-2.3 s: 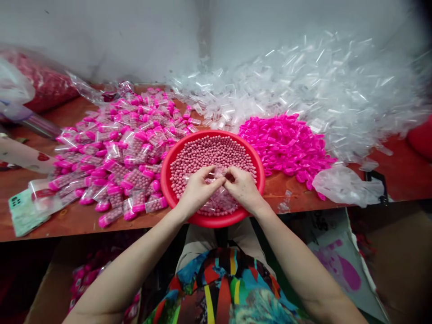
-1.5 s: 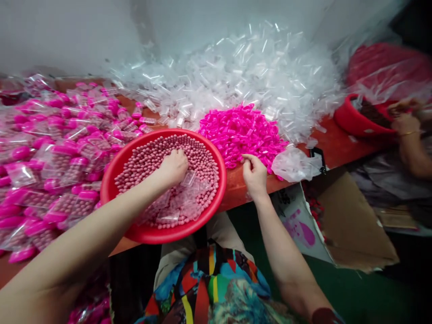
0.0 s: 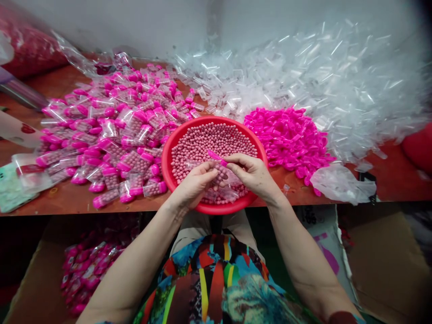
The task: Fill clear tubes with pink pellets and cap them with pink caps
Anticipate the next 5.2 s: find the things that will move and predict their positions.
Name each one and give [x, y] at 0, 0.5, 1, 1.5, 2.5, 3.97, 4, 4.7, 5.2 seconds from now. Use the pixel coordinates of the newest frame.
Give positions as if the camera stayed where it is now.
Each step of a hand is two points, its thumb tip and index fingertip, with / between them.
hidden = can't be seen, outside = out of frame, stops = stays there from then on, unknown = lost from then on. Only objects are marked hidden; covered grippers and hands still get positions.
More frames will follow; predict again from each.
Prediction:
clear plastic tube: hidden hidden hidden hidden hidden hidden hidden [237, 158] [224, 172]
left hand: [223, 171]/[225, 166] [224, 168]/[225, 168] [221, 166]/[220, 170] [224, 173]/[224, 176] [227, 173]/[226, 163] [227, 160]/[228, 162] [228, 160]/[229, 161] [240, 158]/[244, 153] [225, 161]/[232, 164]
right hand: [229, 165]/[223, 161] [225, 163]/[220, 161] [224, 167]/[214, 161] [221, 147]/[212, 147] [221, 174]/[218, 154] [283, 168]/[277, 165] [278, 168]/[273, 163] [270, 169]/[267, 163] [293, 177]/[287, 172]

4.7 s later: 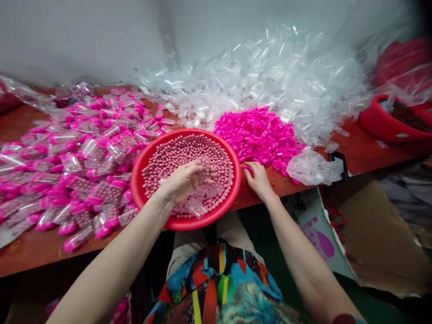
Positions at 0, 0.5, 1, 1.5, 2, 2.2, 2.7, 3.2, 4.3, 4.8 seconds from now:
clear plastic tube: [204, 169] [193, 186] [194, 187] [190, 186] [192, 184] [195, 187] [194, 187] [193, 188] [191, 190] [194, 187]
pink cap: hidden hidden hidden [189, 170] [198, 164] [193, 172] [191, 173] [189, 174] [193, 179] [198, 178]
left hand: [206, 169]/[210, 163] [191, 175]/[199, 176] [187, 177]/[200, 175] [197, 182]/[200, 178] [197, 181]/[201, 176] [198, 180]/[202, 177] [199, 180]/[203, 177] [197, 180]/[201, 180] [194, 182]/[197, 186] [204, 187]/[201, 179]
right hand: [246, 170]/[243, 164] [268, 173]/[263, 168] [258, 168]/[258, 167] [206, 178]/[194, 170] [205, 176]/[200, 169] [205, 179]/[197, 173] [204, 176]/[202, 175] [202, 179]/[198, 180] [187, 204]/[190, 172] [195, 197]/[198, 168]

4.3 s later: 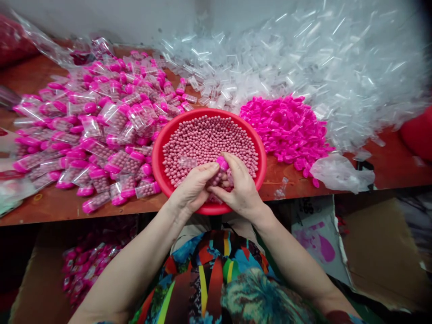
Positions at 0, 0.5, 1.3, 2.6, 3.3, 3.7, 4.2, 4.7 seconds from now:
clear plastic tube: hidden hidden hidden [211, 152] [218, 142] [216, 132] [216, 135] [216, 135]
left hand: [224, 166]/[224, 172] [234, 173]/[228, 164] [222, 157]/[223, 167] [214, 160]/[213, 148] [224, 149]/[224, 145] [226, 137]/[218, 134] [222, 163]/[226, 159] [216, 158]/[221, 161]
right hand: [210, 187]/[221, 155] [219, 182]/[230, 152] [218, 178]/[226, 145] [220, 153]/[215, 152] [246, 146]/[238, 142] [242, 148]/[235, 144] [230, 161]/[229, 162] [242, 148]/[235, 148]

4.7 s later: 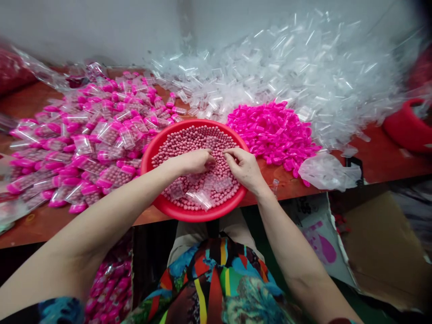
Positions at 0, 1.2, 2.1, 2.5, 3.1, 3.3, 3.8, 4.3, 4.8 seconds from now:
clear plastic tube: [210, 162] [211, 155] [197, 149] hidden hidden hidden hidden hidden hidden
clear plastic tube: hidden hidden hidden [188, 169] [177, 166] [180, 164] [192, 161] [201, 157] [212, 154]
left hand: [206, 166]/[212, 169] [215, 165]/[216, 156] [202, 150]/[198, 148] [193, 140]/[191, 143] [168, 162]/[177, 158] [174, 171]/[182, 163] [194, 163]/[194, 164] [223, 171]/[223, 171] [219, 163]/[214, 156]
right hand: [227, 155]/[221, 155] [217, 152]/[213, 149] [218, 160]/[215, 162] [196, 173]/[197, 169] [187, 167]/[185, 164] [182, 169]/[181, 163] [193, 178]/[199, 177] [224, 187]/[221, 181] [240, 168]/[232, 165]

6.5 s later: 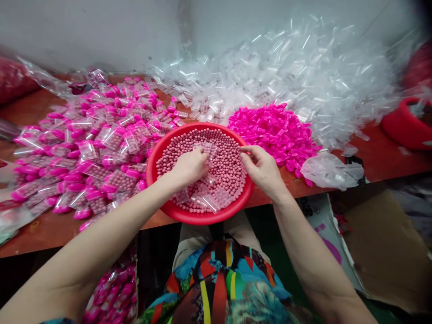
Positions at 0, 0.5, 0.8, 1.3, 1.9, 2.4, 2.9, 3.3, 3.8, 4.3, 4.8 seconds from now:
clear plastic tube: [207, 162] [226, 166] [207, 157] [212, 151] stops
clear plastic tube: hidden hidden hidden hidden [209, 168] [217, 166] [228, 166] [202, 158] [191, 148] hidden hidden
clear plastic tube: hidden hidden hidden hidden hidden hidden hidden hidden [219, 192] [221, 171] [218, 158]
left hand: [211, 168]/[210, 166] [225, 174]/[228, 170] [216, 162]/[207, 162] [203, 154]/[196, 154] [215, 175]/[217, 170] [220, 175]/[219, 165] [228, 173]/[229, 172] [215, 166]/[204, 163] [198, 152]/[187, 144] [223, 176]/[226, 168] [218, 169]/[219, 172]
right hand: [239, 157]/[235, 152] [247, 163]/[241, 160] [225, 169]/[220, 167] [214, 181]/[213, 179] [215, 172]/[214, 170] [230, 166]/[225, 162] [243, 164]/[237, 162] [238, 167]/[231, 165] [217, 191]/[217, 186] [223, 166]/[222, 156] [248, 160]/[243, 157]

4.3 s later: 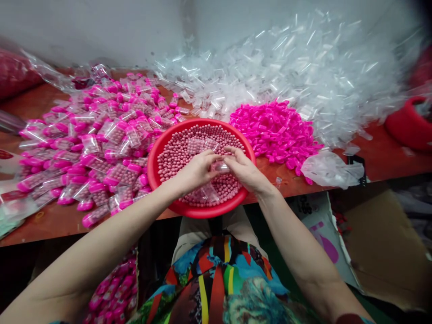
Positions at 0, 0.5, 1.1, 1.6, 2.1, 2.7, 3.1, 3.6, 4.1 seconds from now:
clear plastic tube: [221, 167] [219, 154] [219, 160] [230, 163] [196, 150] [196, 153] stops
clear plastic tube: hidden hidden hidden hidden hidden [214, 176] [200, 173] [213, 165] [226, 157]
left hand: [223, 171]/[226, 163] [218, 164]/[219, 168] [226, 171]/[225, 161] [227, 169]/[231, 170] [204, 161]/[195, 156] [202, 178]/[212, 166] [198, 175]/[198, 174] [228, 173]/[229, 175] [237, 163]/[229, 153]
right hand: [223, 161]/[223, 152] [248, 156]/[244, 152] [242, 162]/[237, 158] [243, 163]/[238, 159] [221, 175]/[216, 174] [217, 171]/[215, 165] [212, 183]/[208, 185] [222, 197]/[219, 198] [227, 196]/[222, 197]

